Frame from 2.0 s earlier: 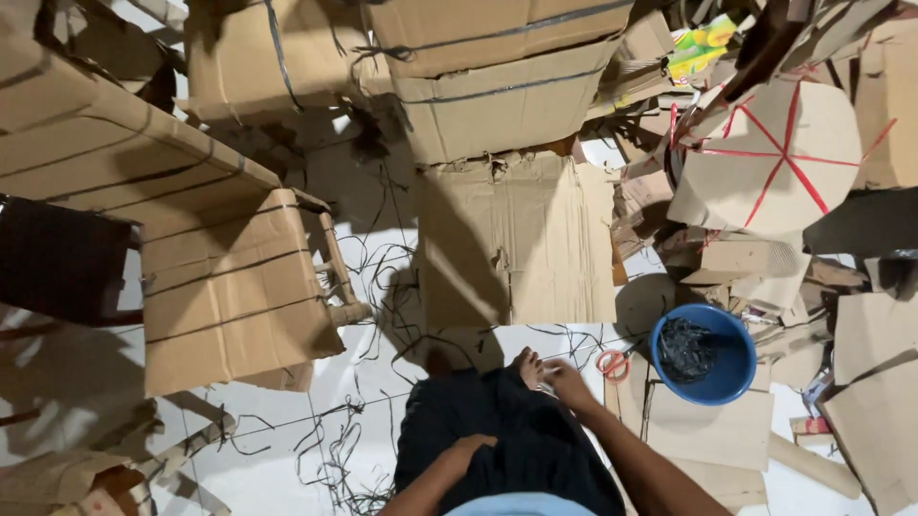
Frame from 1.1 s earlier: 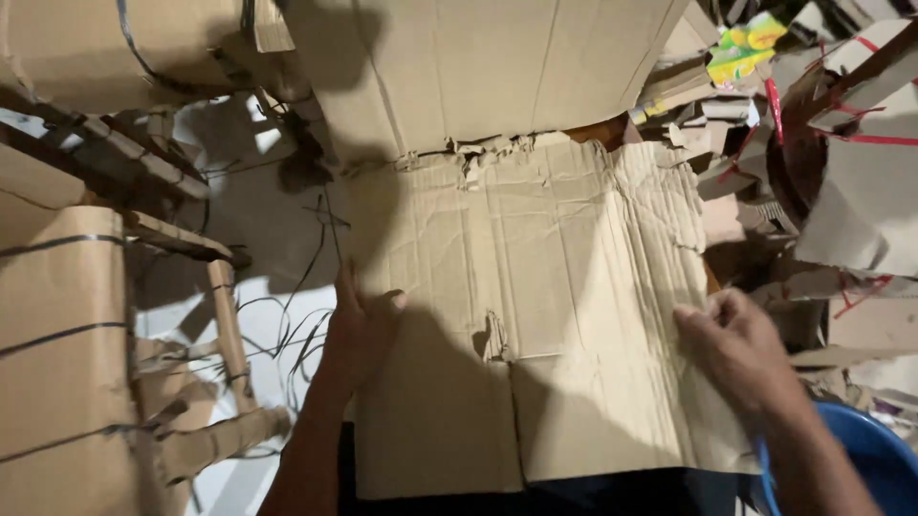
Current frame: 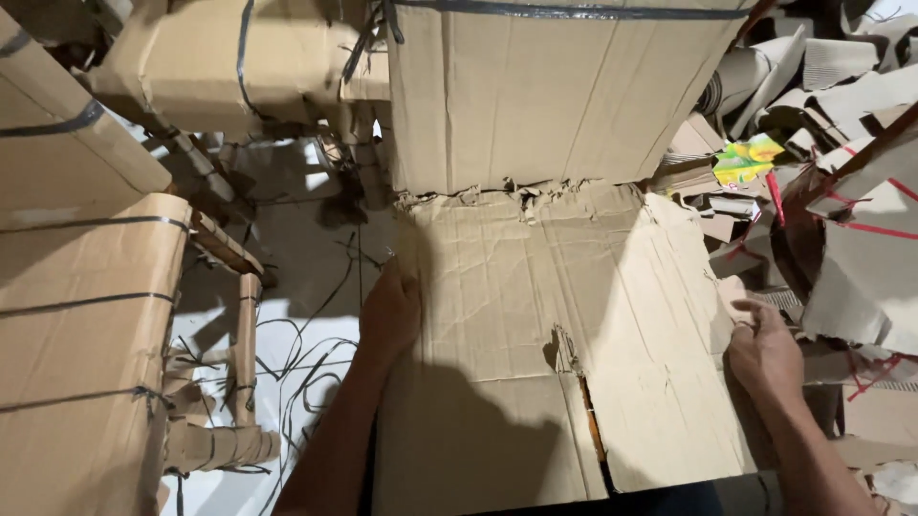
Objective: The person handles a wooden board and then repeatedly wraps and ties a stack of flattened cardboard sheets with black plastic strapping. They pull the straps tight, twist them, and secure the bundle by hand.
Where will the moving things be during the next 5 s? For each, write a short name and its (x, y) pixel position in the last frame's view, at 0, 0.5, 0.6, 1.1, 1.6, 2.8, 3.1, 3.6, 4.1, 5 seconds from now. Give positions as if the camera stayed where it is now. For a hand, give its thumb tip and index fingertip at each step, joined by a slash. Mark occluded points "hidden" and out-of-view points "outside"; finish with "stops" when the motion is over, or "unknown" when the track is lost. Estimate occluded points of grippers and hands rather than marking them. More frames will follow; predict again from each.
left hand: (408, 274)/(404, 268) (410, 283)/(390, 259) (411, 286)/(397, 265) (422, 268)/(406, 257) (406, 282)/(398, 290) (408, 278)/(402, 285) (404, 275)/(404, 291) (403, 305)/(395, 306) (401, 317)/(403, 320) (412, 274)/(393, 277)
right hand: (745, 329)/(736, 303) (689, 259)/(713, 258) (689, 260)/(709, 258) (692, 257)/(714, 231) (654, 243)/(683, 245) (510, 237)/(523, 205) (598, 246)/(618, 237) (669, 266)/(692, 289) (681, 265)/(693, 274) (669, 258)/(690, 285)

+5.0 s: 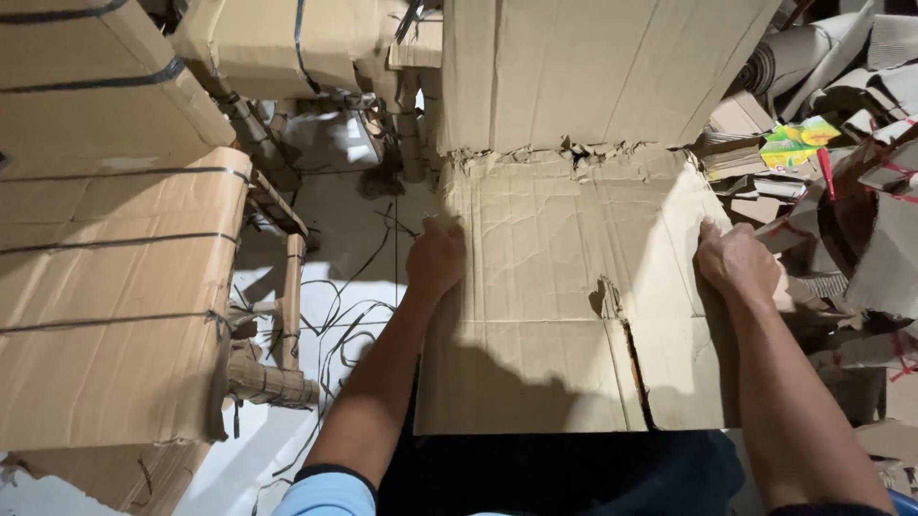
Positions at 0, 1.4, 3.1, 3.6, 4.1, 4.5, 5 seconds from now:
torn flat cardboard sheet: (591, 278) (581, 278) hidden hidden (620, 282) (582, 270) (590, 267)
black plastic strap: hidden hidden (364, 320) (381, 326) (387, 294) (409, 263) (440, 218)
left hand: (456, 222)/(436, 228) (457, 281)/(444, 284) (366, 338)/(350, 327) (375, 329)/(373, 327) (363, 259)/(373, 273) (439, 224)/(437, 235) (465, 236)/(468, 226)

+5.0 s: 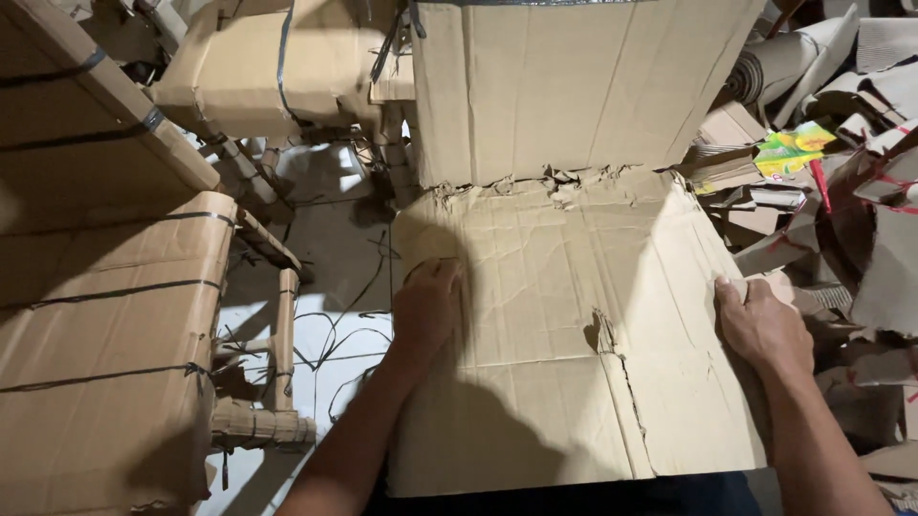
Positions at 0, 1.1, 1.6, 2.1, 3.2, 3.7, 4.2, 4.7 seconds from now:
black plastic strap: (427, 262) (443, 279) (577, 312) (703, 284) (653, 337) (665, 320) (627, 321) (589, 254)
left hand: (453, 279)/(456, 269) (494, 294)/(506, 285) (568, 310)/(578, 310) (364, 213)/(378, 217) (573, 327)/(568, 335) (445, 288)/(446, 282) (428, 300)/(425, 300) (525, 236)/(522, 240)
right hand: (723, 276)/(747, 294) (722, 279)/(751, 246) (579, 337)/(565, 299) (791, 298)/(774, 309) (722, 343)/(713, 351) (802, 337)/(797, 344) (798, 323)/(809, 305) (653, 258)/(649, 296)

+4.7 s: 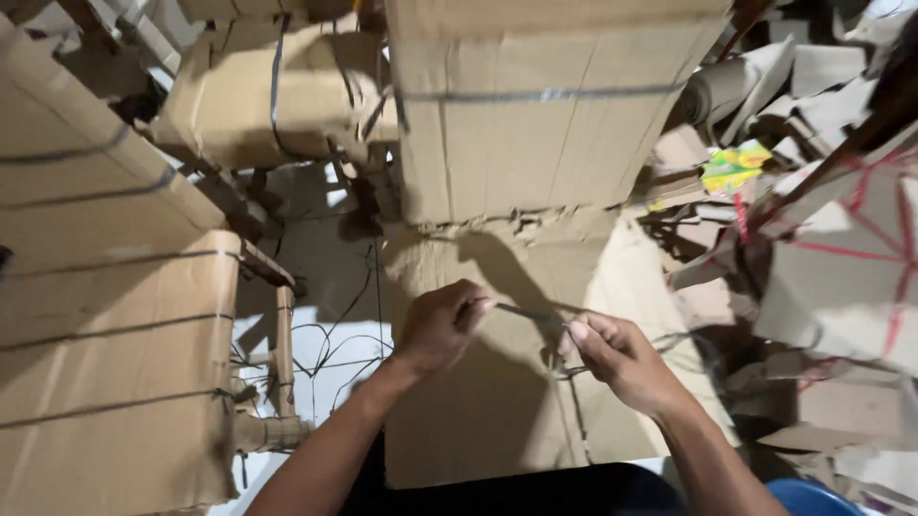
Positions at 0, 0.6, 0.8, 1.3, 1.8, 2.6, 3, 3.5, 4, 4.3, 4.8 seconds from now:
black plastic strap: (534, 315) (914, 202) outside outside outside outside outside outside outside outside outside
left hand: (487, 298)/(485, 299) outside unknown
right hand: (577, 323)/(574, 351) outside unknown

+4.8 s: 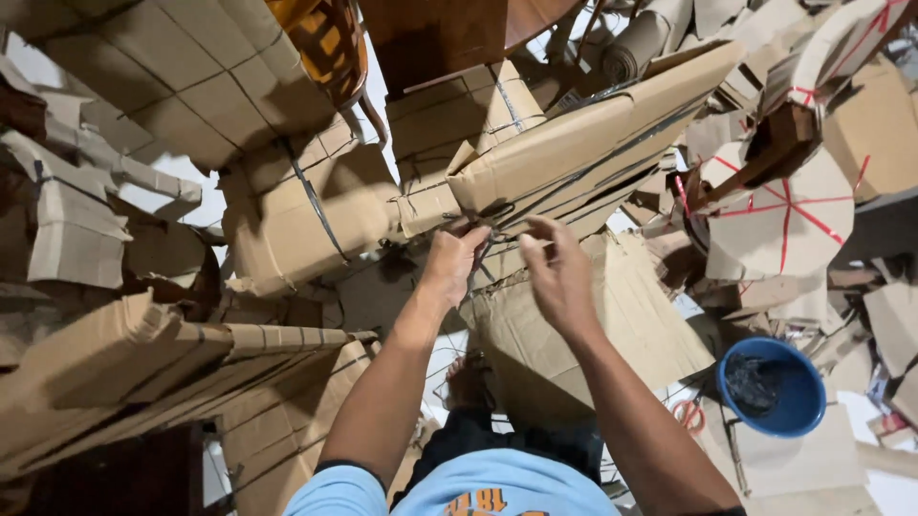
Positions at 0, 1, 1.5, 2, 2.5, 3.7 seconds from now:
black plastic strap: (574, 182) (556, 181) (554, 183) (557, 183) (551, 188) (547, 174)
left hand: (495, 227)/(496, 228) (474, 226)/(473, 231) (475, 218)/(472, 222) (488, 218)/(478, 223) (478, 225)/(468, 221) (451, 192)/(451, 191)
right hand: (523, 243)/(528, 226) (500, 252)/(487, 245) (500, 219)/(501, 221) (477, 213)/(472, 211) (608, 293)/(621, 285) (516, 274)/(507, 272)

